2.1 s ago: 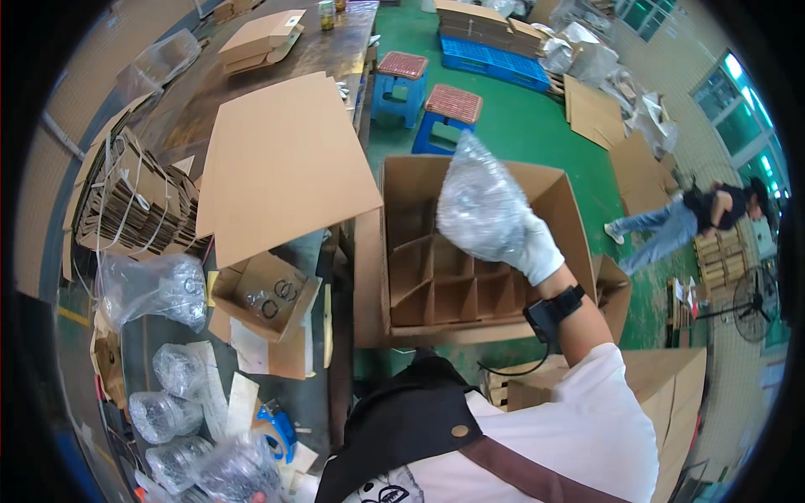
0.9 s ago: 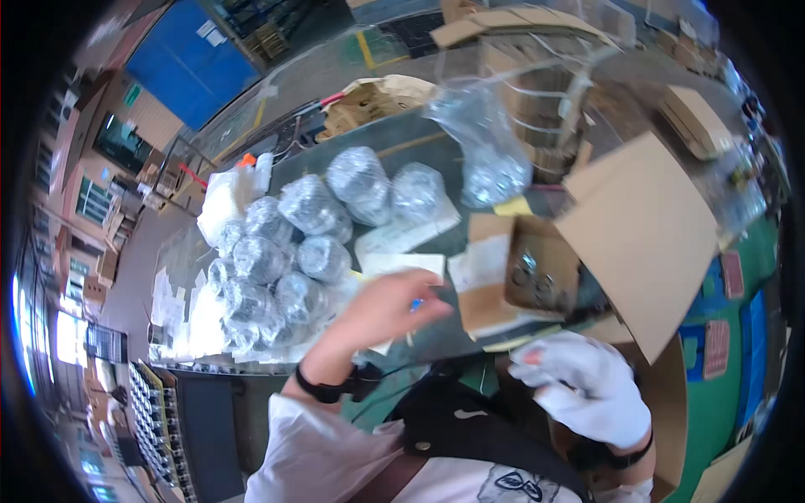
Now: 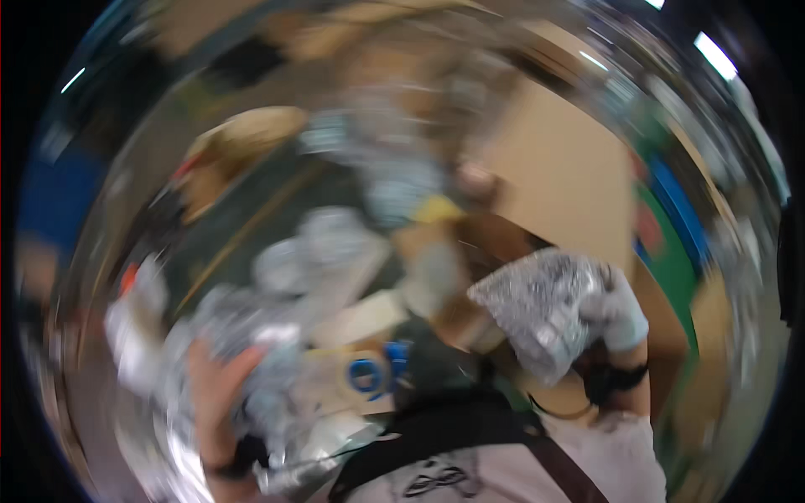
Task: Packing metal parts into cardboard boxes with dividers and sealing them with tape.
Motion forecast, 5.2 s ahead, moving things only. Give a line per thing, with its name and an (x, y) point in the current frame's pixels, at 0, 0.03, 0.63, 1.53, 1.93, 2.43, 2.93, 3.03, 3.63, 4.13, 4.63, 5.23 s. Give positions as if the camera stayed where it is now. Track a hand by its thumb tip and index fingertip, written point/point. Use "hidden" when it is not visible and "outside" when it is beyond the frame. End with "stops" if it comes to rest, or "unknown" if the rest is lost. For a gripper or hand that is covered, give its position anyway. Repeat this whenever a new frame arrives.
bubble-wrapped metal part: (541, 308) (578, 318) (619, 329) hidden hidden hidden (614, 335) stops
bubble-wrapped metal part: (233, 346) (250, 349) (590, 353) hidden hidden hidden (553, 366) stops
bubble-wrapped metal part: hidden hidden hidden (218, 410) (205, 394) (261, 399) (608, 362) (605, 363) (591, 363) stops
bubble-wrapped metal part: hidden hidden hidden (282, 421) (243, 412) (256, 475) (591, 394) (618, 376) (568, 400) (572, 393) stops
bubble-wrapped metal part: (287, 346) (287, 346) (287, 346) (287, 346) (287, 346) (287, 346) (287, 346) (287, 346) (287, 346) (287, 346) (287, 346) (474, 381)
left hand: (284, 331)/(263, 313) (282, 348)/(259, 315) (577, 384)/(580, 372) (326, 412)/(290, 404) (272, 441)/(254, 431) (238, 486)/(232, 470) (588, 434)/(590, 380) (611, 409)/(620, 371) (559, 415)/(560, 411) (574, 387)/(573, 371) (317, 428)/(293, 410) (312, 390)/(295, 396)
right hand: (573, 311)/(557, 270) (614, 324)/(599, 286) (612, 329)/(612, 330) (611, 433)/(590, 425) (229, 405)/(221, 384) (291, 385)/(293, 354) (615, 361)/(617, 356) (594, 362)/(602, 355) (671, 379)/(669, 370) (635, 371)/(630, 359) (313, 379)/(313, 367) (501, 394)/(493, 349)

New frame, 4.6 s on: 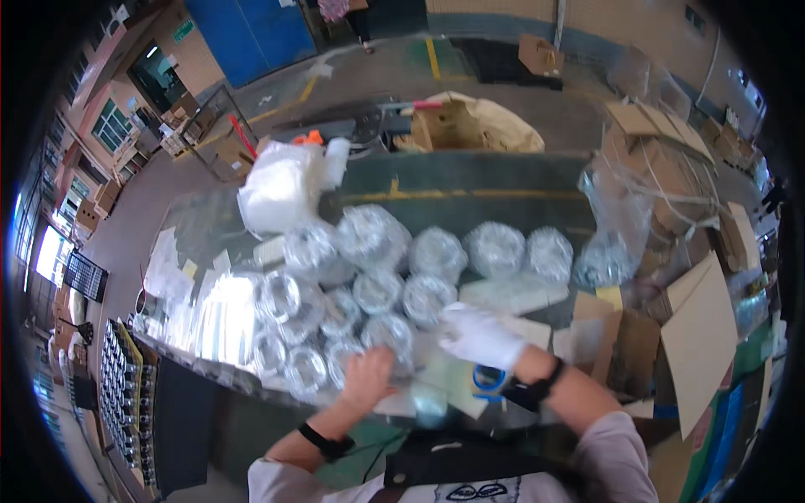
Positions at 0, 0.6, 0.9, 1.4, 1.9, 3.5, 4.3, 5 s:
bubble-wrapped metal part: (429, 299) (596, 399) (667, 502) (632, 487) stops
bubble-wrapped metal part: (387, 342) (400, 336) (503, 364) (644, 496) outside hidden (601, 502) (601, 502)
bubble-wrapped metal part: (438, 254) (438, 254) hidden hidden hidden (651, 490) outside outside
bubble-wrapped metal part: (377, 289) (377, 289) hidden hidden hidden (427, 349) outside outside
left hand: (389, 384)/(386, 354) (418, 350)/(393, 345) (506, 364)/(475, 353) outside/(640, 496) outside (397, 358)/(386, 345) outside outside
right hand: (447, 339)/(449, 330) (606, 420)/(607, 390) outside/(670, 501) (635, 478)/(633, 476) outside (648, 502)/(654, 487) outside outside

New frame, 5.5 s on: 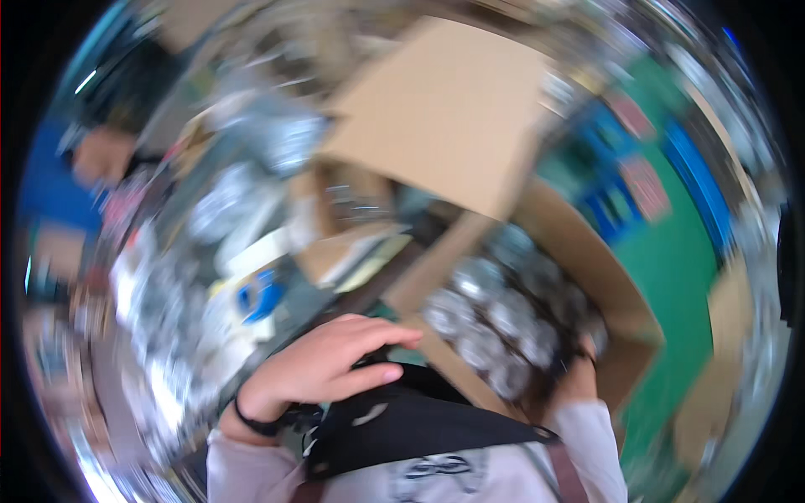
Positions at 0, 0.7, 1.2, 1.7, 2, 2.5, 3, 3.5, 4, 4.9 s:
bubble-wrapped metal part: (243, 195) (243, 195) (263, 234) (591, 368) (574, 362) (567, 368) stops
bubble-wrapped metal part: (217, 225) (217, 225) (231, 220) (224, 230) (303, 269) (544, 341) (542, 403) stops
left hand: (395, 373)/(414, 332) (210, 314)/(199, 307) (240, 240)/(230, 223) (215, 211)/(218, 208) (279, 278)/(275, 245) (515, 370)/(523, 338) (521, 412)/(528, 404) (515, 406)/(523, 402) (370, 445)/(393, 409) (285, 167)/(260, 172)
right hand: (574, 314)/(582, 316) (236, 235)/(242, 221) (258, 231)/(280, 223) (585, 387)/(599, 380) (567, 371)/(578, 360) (559, 361)/(563, 357) outside/(646, 496) (595, 483)/(602, 475) (583, 330)/(585, 319) (606, 341)/(605, 341)

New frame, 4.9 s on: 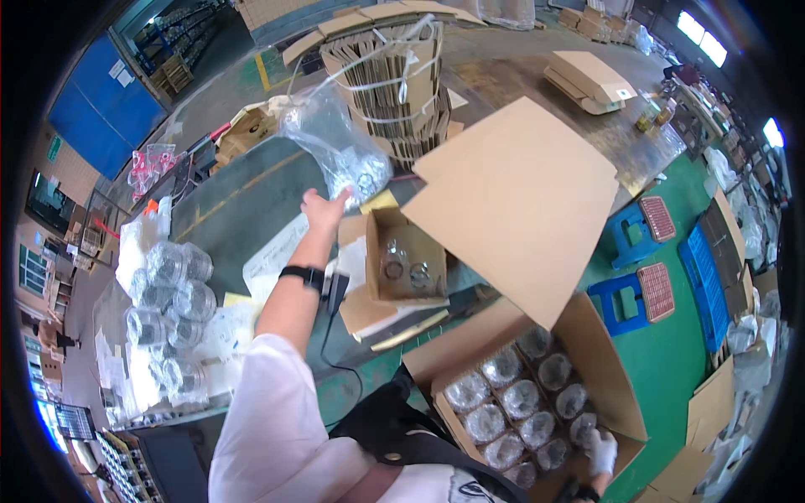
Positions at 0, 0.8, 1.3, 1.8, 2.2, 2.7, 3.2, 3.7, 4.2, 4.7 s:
large clear plastic bag: (337, 148) (216, 225) (190, 376) (353, 328) (311, 273) (204, 244) (244, 186) (216, 212) (197, 136) hidden
small open cardboard box: (405, 259) (405, 259) (359, 285) (333, 279) (333, 279) (333, 279) (333, 279) (333, 279) (333, 279) (370, 279)
left hand: (357, 198)/(327, 191) (177, 210)/(195, 216) (142, 376)/(161, 367) (386, 308)/(426, 311) (360, 288)/(399, 303) (303, 261)/(300, 177) (264, 170)/(289, 169) (193, 345)/(199, 338) (197, 350)/(205, 343) (349, 347)/(359, 330)
right hand: (590, 438)/(588, 437) (387, 327)/(404, 273) (324, 356)/(317, 333) (374, 328)/(390, 297) (333, 232)/(346, 225) (260, 187)/(281, 174) (303, 176)/(353, 122) (251, 200)/(256, 199) (237, 108)/(251, 94) (359, 270)/(351, 247)

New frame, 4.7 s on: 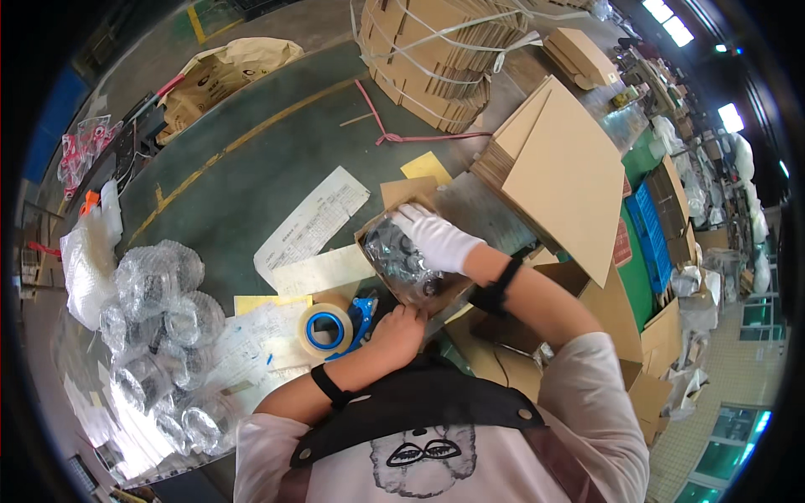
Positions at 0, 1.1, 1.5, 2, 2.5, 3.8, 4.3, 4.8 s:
bunch of small bags of black rings: (405, 249) (493, 295) (583, 334) (578, 336) (560, 325) (539, 327) (530, 340) hidden
left hand: (418, 333)/(422, 312) (489, 261)/(507, 261) (588, 323)/(590, 326) (585, 331)/(584, 334) (566, 318)/(566, 323) (547, 324)/(543, 324) (537, 336)/(533, 338) (553, 357)/(557, 333)
right hand: (415, 248)/(401, 224) (495, 300)/(503, 272) (595, 345)/(596, 344) (580, 370)/(580, 368) (584, 362)/(580, 365) (562, 304)/(556, 305) (541, 309)/(538, 307) (552, 357)/(547, 352)

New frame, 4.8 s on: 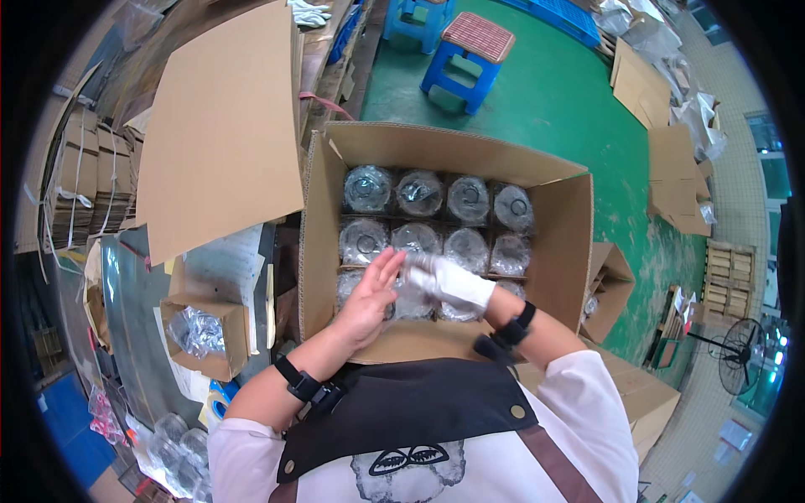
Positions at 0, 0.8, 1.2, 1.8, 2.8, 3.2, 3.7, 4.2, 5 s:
bunch of small bags of black rings: hidden (208, 328) (198, 337) (368, 323) (417, 337) (403, 334) (390, 334) (368, 322) (321, 341)
small bag with black rings: (416, 277) (417, 245) stops
small bag with black rings: hidden hidden hidden hidden (479, 302) (523, 292) (511, 298) (492, 309) (492, 309)
small bag with black rings: hidden hidden hidden hidden hidden hidden hidden (393, 284) (414, 296)
left hand: (397, 297)/(394, 253) (238, 345)/(216, 333) (207, 349)/(196, 349) (350, 311)/(366, 279) (417, 325)/(428, 293) (403, 322)/(410, 287) (384, 321)/(395, 305) (375, 321)/(380, 285) (331, 342)/(325, 313)
right hand: (408, 288)/(413, 276) (475, 238)/(480, 217) (425, 252)/(421, 230) (399, 286)/(390, 286) (484, 289)/(489, 290) (520, 295)/(526, 288) (457, 301)/(464, 273) (408, 299)/(400, 302) (449, 294)/(445, 279)

